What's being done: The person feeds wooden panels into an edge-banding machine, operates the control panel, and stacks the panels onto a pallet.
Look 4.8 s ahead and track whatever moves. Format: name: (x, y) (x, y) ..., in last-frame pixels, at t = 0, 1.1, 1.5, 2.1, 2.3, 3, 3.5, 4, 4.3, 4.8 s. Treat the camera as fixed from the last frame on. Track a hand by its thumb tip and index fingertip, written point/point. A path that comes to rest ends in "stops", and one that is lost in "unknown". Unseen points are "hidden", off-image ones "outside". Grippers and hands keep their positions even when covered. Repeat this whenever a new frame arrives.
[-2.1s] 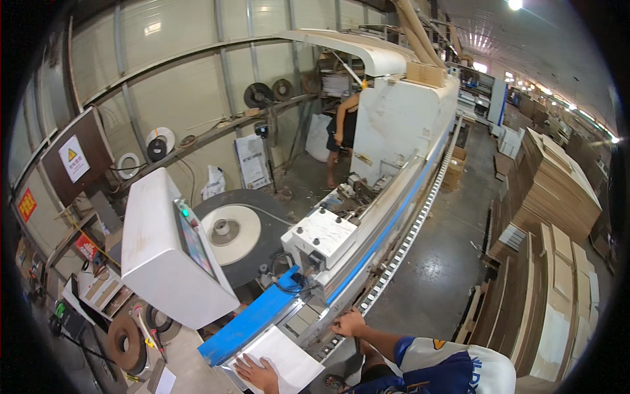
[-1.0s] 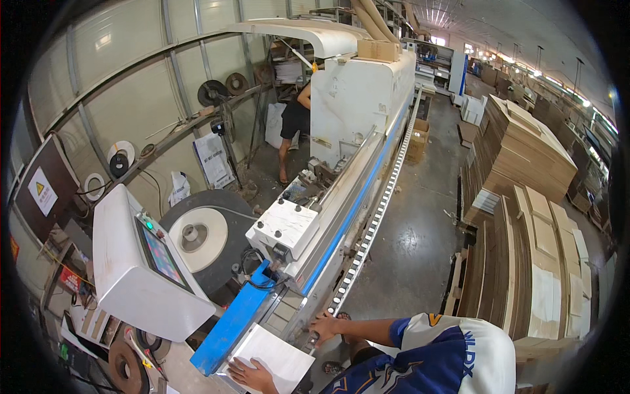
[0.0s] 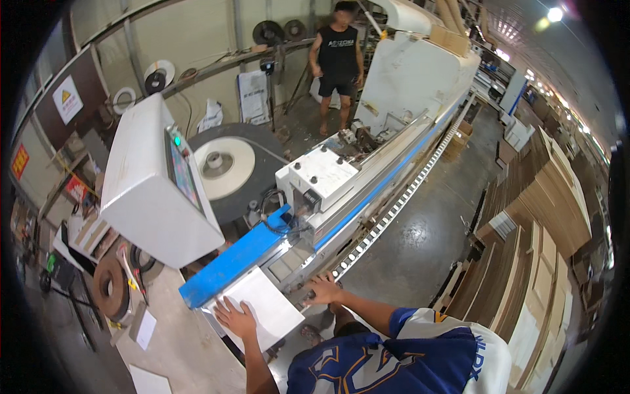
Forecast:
white square wooden panel: (256, 311) (218, 278) (224, 260) (231, 261) (238, 261) (268, 267) (306, 257) (337, 232) (384, 165) (384, 165)
left hand: (241, 301)/(223, 297) (259, 352)/(247, 327) (259, 352)/(250, 327) (273, 341)/(268, 318) (277, 337)/(273, 313) (297, 312)/(296, 291) (324, 287)/(323, 265) (291, 292)/(289, 291) (191, 280)/(185, 280) (192, 273)/(188, 278)
right hand: (303, 303)/(305, 285) (298, 320)/(302, 327) (301, 325)/(304, 329) (315, 309)/(314, 313) (321, 305)/(320, 308) (344, 283)/(346, 287) (364, 256)/(365, 261) (347, 269)/(350, 274) (322, 299)/(322, 285) (321, 296)/(320, 279)

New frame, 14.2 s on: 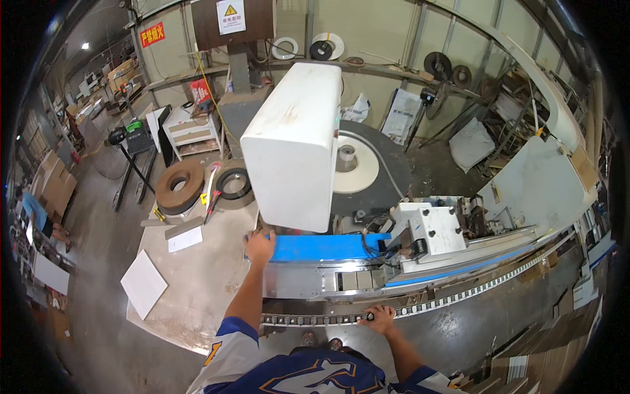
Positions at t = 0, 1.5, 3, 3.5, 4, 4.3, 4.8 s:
left hand: (272, 230)/(264, 231) (269, 230)/(261, 233) (268, 229)/(262, 232) (267, 228)/(260, 232) (267, 228)/(260, 231) (263, 227)/(254, 230) (260, 223)/(251, 227)
right hand: (357, 320)/(365, 307) (390, 293)/(394, 296) (390, 293)/(394, 295) (389, 293)/(392, 297) stops

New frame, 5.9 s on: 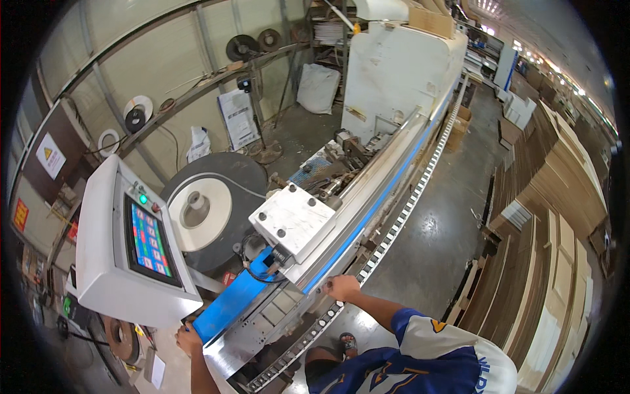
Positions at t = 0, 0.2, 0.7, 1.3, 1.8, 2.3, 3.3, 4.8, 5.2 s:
left hand: (187, 320)/(186, 327) (187, 321)/(187, 327) (189, 319)/(188, 324) (191, 318)/(192, 321) (203, 373)/(187, 375) outside outside outside outside
right hand: (324, 285)/(331, 284) (325, 285)/(332, 283) (323, 292)/(327, 289) (301, 345)/(306, 328) (311, 336)/(311, 321) (311, 333)/(313, 319) (311, 326)/(314, 312) stops

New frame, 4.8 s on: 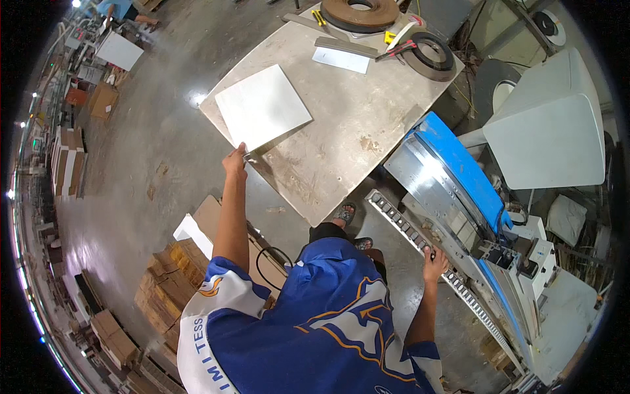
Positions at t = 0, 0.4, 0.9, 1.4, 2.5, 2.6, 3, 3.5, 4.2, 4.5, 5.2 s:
white square wooden panel: (262, 107) (261, 98) (295, 88) (370, 134) (410, 152) (410, 157) (397, 172) (399, 171) (415, 193) (457, 226) (462, 196)
left hand: (244, 141)/(239, 147) (253, 122)/(242, 116) (279, 117)/(263, 107) (339, 144)/(322, 116) (381, 148)/(378, 127) (385, 155)/(386, 134) (401, 176)/(403, 155) (407, 187)/(408, 172) (399, 207)/(412, 190) (434, 229)/(445, 213) (431, 180)/(438, 170)
right hand: (425, 246)/(434, 243) (426, 245)/(435, 243) (425, 242)/(436, 239) (356, 164)/(365, 137) (409, 154)/(418, 157) (397, 158)/(411, 162) (409, 173)/(416, 178) (410, 185)/(417, 192) (434, 212)/(434, 226) (450, 232)/(461, 237) (444, 181)/(443, 190)

